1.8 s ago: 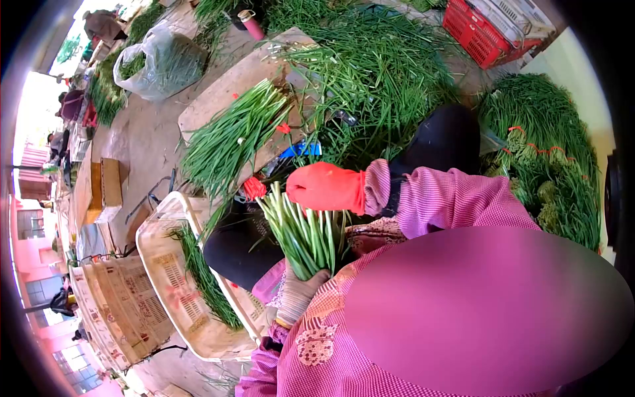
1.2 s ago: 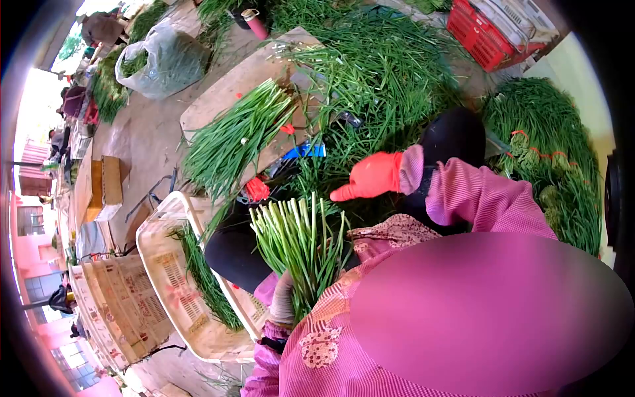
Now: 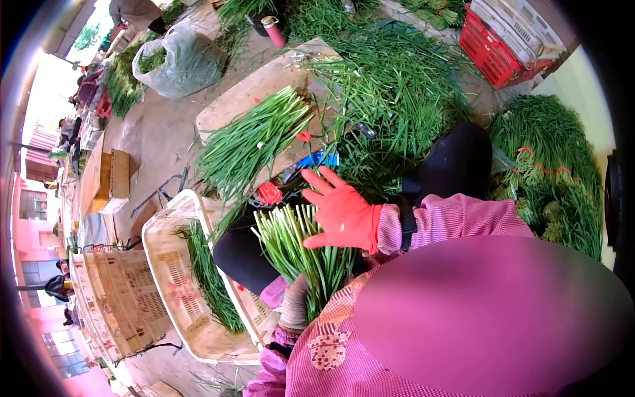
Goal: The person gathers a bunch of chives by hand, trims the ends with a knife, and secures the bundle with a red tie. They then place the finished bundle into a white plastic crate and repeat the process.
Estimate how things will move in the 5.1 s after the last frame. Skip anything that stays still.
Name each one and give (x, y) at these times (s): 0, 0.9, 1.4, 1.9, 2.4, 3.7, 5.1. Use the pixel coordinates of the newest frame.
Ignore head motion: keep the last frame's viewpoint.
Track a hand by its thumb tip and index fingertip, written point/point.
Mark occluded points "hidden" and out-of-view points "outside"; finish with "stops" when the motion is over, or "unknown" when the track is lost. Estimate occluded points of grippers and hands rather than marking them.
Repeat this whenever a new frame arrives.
bunch of green chives: (306, 253) (310, 254) (313, 250) (318, 248) (313, 250) (324, 250) (316, 256)
left hand: (307, 269)/(319, 262) (312, 273)/(318, 263) (317, 273)/(321, 261) (321, 273)/(322, 261) (314, 271)/(322, 264) (294, 249)/(326, 236) (294, 250)/(318, 243)
right hand: (312, 239)/(327, 215) (311, 225)/(309, 214) (319, 225)/(321, 218) (361, 101)/(364, 86) (341, 245)/(343, 244) (307, 190)/(296, 204) (305, 172)/(295, 170)

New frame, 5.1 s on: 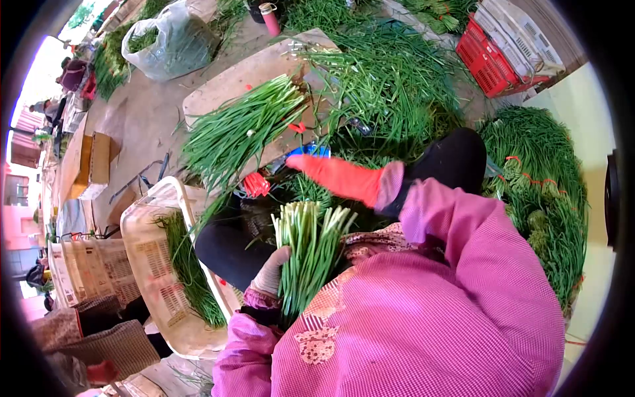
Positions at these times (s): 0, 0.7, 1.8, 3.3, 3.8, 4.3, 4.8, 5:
bunch of green chives: (308, 253) (297, 247) (304, 163) (336, 208) (363, 202) (367, 202) (371, 197) (375, 198)
left hand: (286, 246)/(309, 238) (284, 235)/(304, 230) (222, 186)/(211, 154) (314, 169)/(322, 148) (365, 169)/(361, 150) (369, 166)/(367, 151) (380, 168)/(379, 157) (384, 170)/(384, 159)
right hand: (302, 165)/(290, 161) (298, 184)/(284, 177) (265, 51)/(262, 46) (311, 180)/(308, 123) (317, 100)/(317, 92) (350, 120)/(333, 115) (357, 127)/(346, 121) (352, 119)/(355, 113)

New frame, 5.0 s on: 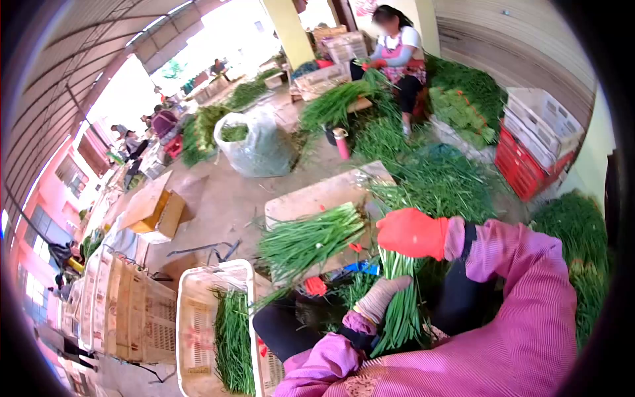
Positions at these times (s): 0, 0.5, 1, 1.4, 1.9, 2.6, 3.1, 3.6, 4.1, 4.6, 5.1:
bunch of green chives: (402, 298) (398, 293) (307, 292) (255, 303) (225, 308) (221, 267) (331, 220) (331, 222) (329, 220) (322, 220) (317, 224)
left hand: (409, 278)/(412, 271) (396, 269)/(405, 270) (268, 259)/(286, 248) (184, 278)/(192, 261) (183, 278)/(187, 279) (183, 236)/(196, 230) (327, 219)/(325, 207) (341, 230)/(333, 203) (341, 230)/(329, 199) (334, 235)/(320, 204) (338, 242)/(322, 210)
right hand: (391, 242)/(393, 239) (430, 135)/(429, 125) (328, 311)/(331, 276) (397, 297)/(398, 292) (320, 247)/(322, 244) (341, 258)/(344, 260) (304, 242)/(303, 239) (364, 187)/(361, 183) (358, 203)/(358, 199) (354, 216)/(359, 213) (343, 207)/(346, 207)

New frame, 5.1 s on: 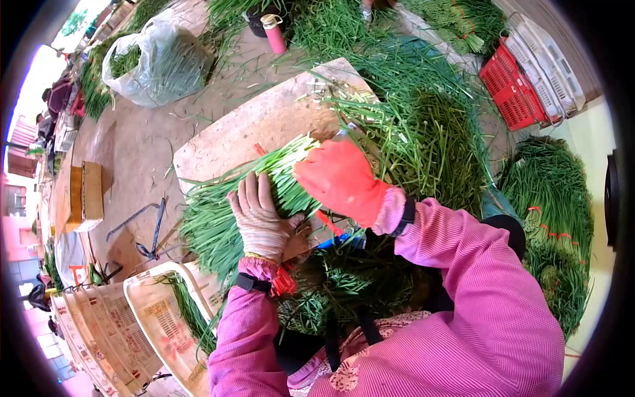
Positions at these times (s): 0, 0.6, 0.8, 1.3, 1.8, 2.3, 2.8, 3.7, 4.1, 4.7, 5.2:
left hand: (299, 216)/(263, 171) (298, 218)/(286, 185) (297, 218)/(288, 186) (297, 219)/(290, 188) (297, 221)/(292, 192) (298, 221)/(293, 195) (296, 221)/(281, 182) (287, 213)/(280, 178) (287, 213)/(272, 170) stops
right hand: (304, 173)/(310, 171) (297, 173)/(303, 170) (303, 166)/(303, 161) (402, 92)/(402, 83) (300, 161)/(299, 154) (324, 145)/(327, 148) (344, 127)/(344, 114) (381, 133)/(387, 131) (320, 226)/(321, 213) (317, 291)/(320, 283) (334, 240)/(334, 218)

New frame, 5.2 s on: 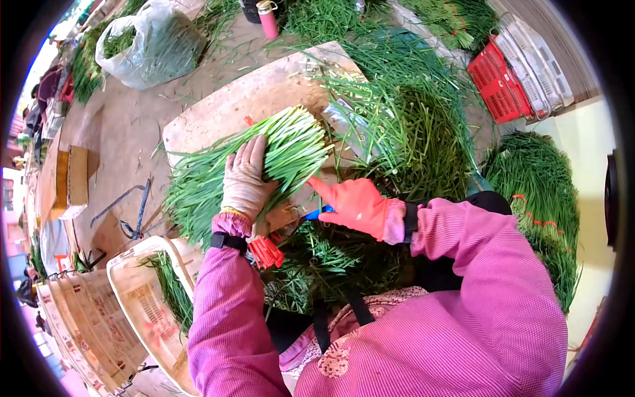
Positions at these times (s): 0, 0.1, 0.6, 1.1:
red tie: (316, 184) (313, 185) (310, 188) (282, 180)
left hand: (274, 181)/(261, 133) (273, 184)/(261, 134) (276, 185)/(261, 133) (296, 193)/(265, 136)
right hand: (322, 208)/(323, 185) (320, 206)/(321, 187) (318, 222)/(332, 197) (286, 186)/(294, 186)

